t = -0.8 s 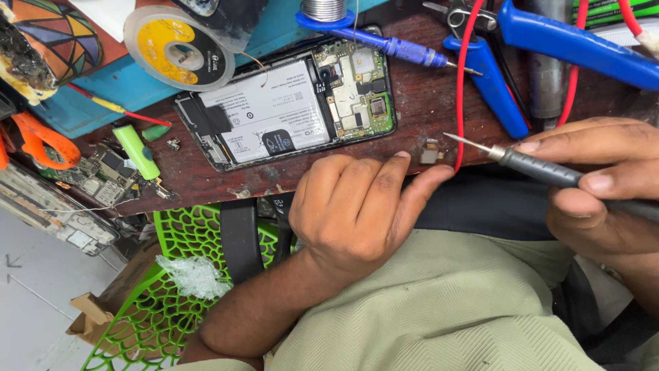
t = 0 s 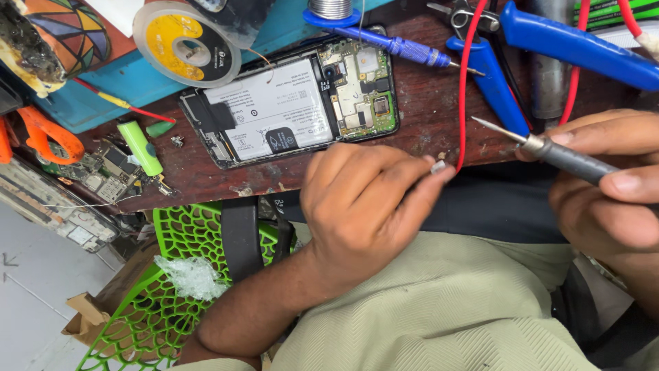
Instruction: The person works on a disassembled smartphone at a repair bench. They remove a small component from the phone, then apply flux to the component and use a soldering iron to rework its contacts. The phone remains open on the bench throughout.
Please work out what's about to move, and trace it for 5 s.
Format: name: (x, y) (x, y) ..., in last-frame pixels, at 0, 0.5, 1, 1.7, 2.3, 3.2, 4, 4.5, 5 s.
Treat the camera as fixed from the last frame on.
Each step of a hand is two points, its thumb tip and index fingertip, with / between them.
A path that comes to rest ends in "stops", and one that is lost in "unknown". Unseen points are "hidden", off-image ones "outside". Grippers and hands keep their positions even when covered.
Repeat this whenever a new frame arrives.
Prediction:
black-handled soldering iron: (568, 161) (580, 191) (551, 190) (524, 201) (523, 198) (521, 199) (523, 198) (536, 202) (542, 202)
small phone component with flex connector: (438, 166) (435, 180) (436, 172) (435, 172) (435, 170) hidden (432, 170) (432, 171) (435, 178)
left hand: (447, 173)/(428, 168) (437, 199)/(426, 173) (434, 194)/(427, 163) stops
right hand: (613, 201)/(586, 159) (579, 199)/(572, 167) (550, 200)/(573, 172) (502, 214)/(548, 210) (507, 213)/(550, 213) (503, 229)/(545, 213) (505, 212)/(553, 212) (511, 210)/(563, 212) (518, 201)/(542, 178)

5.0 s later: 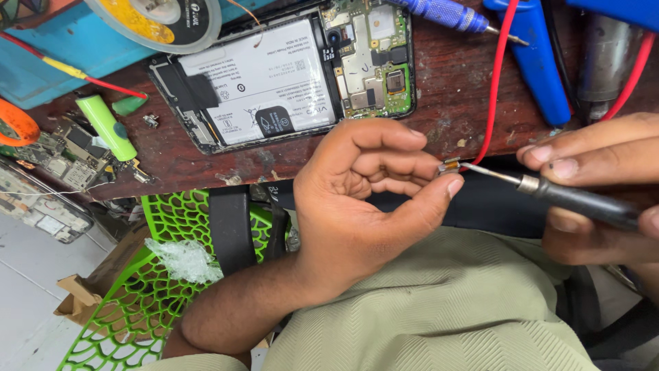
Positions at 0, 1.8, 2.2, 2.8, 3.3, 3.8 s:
black-handled soldering iron: (564, 196) (547, 200) (545, 201) (565, 196) (579, 180) (569, 180)
right hand: (536, 193)/(566, 168) (516, 190)/(603, 204) (513, 197)/(604, 208) (548, 189)/(620, 202) (569, 172)/(652, 177) (551, 180)/(619, 180)

